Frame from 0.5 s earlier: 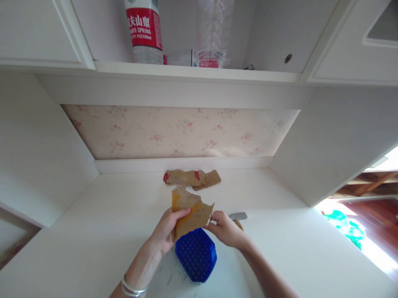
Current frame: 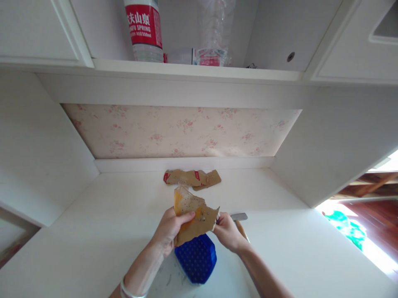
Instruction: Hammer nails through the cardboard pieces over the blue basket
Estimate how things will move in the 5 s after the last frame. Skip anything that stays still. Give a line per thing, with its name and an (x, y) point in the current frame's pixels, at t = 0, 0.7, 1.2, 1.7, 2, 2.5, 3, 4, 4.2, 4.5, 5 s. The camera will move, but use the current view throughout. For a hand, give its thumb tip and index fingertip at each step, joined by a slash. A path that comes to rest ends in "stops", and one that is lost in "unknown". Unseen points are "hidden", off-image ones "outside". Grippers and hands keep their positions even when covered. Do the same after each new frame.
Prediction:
perforated cardboard piece with yellow tape: (193, 215) (189, 206) (188, 199) (175, 194) (172, 194) (185, 201) (184, 198) (182, 204) (185, 206) (190, 210) (186, 206)
left hand: (197, 213)/(196, 208) (194, 206)/(193, 202) (190, 203)/(189, 202) (176, 195)/(174, 197) (174, 197)/(172, 198) (187, 203)/(187, 203) (185, 202)/(185, 204) (185, 203)/(185, 199) (187, 205)/(187, 201) stops
right hand: (202, 223)/(197, 228) (206, 215)/(197, 210) (204, 209)/(200, 212) (203, 210)/(204, 213) (203, 210)/(202, 214) (194, 212)/(188, 209) (195, 210)/(193, 212) (206, 212)/(206, 213) (206, 210)/(201, 207) (208, 212)/(207, 225) (208, 212)/(204, 204)

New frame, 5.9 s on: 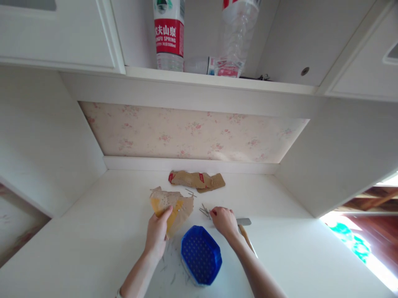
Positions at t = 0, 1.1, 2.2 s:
perforated cardboard piece with yellow tape: (173, 207) (194, 202) (202, 205)
left hand: (174, 207)/(172, 206) (196, 209)/(196, 208) (194, 204)/(196, 207)
right hand: (210, 211)/(214, 215) (199, 214)/(197, 218) (212, 224)/(209, 230)

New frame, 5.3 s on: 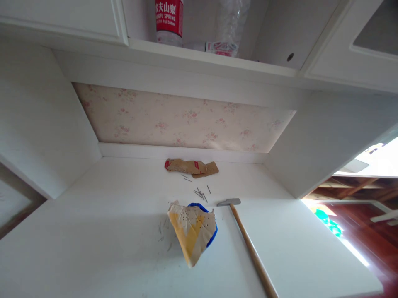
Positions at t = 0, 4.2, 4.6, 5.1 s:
perforated cardboard piece with yellow tape: (193, 231) (193, 231) (193, 231) (185, 225)

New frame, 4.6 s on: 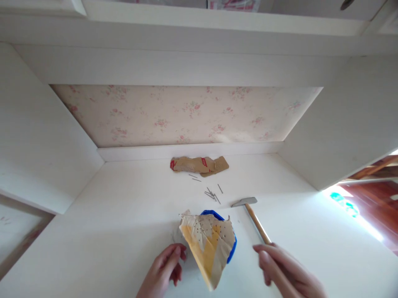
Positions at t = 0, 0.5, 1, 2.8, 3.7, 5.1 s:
perforated cardboard piece with yellow tape: (208, 244) (200, 238) (199, 235) (204, 229) (213, 228) (213, 236)
thin steel nail: (220, 189) (220, 189) (220, 189) (224, 184) hidden (225, 215)
left hand: (180, 250)/(187, 254) (190, 230)/(188, 228) (180, 231)/(179, 228) (206, 248)/(205, 261) (208, 258)/(223, 250) (223, 224)/(228, 208)

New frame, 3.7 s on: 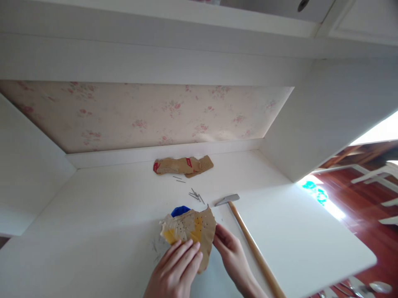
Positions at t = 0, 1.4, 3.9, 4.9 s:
perforated cardboard piece with yellow tape: (192, 233) (191, 241) (195, 247) (197, 248)
wooden-handled hammer: (246, 233) (246, 233) (243, 226) (231, 243)
left hand: (185, 265)/(202, 253) (203, 226)/(208, 209) (204, 215)/(207, 217) (206, 216)/(211, 217)
right hand: (211, 232)/(206, 221) (208, 217)/(201, 216) (243, 232)/(247, 222) (231, 262)/(230, 274)

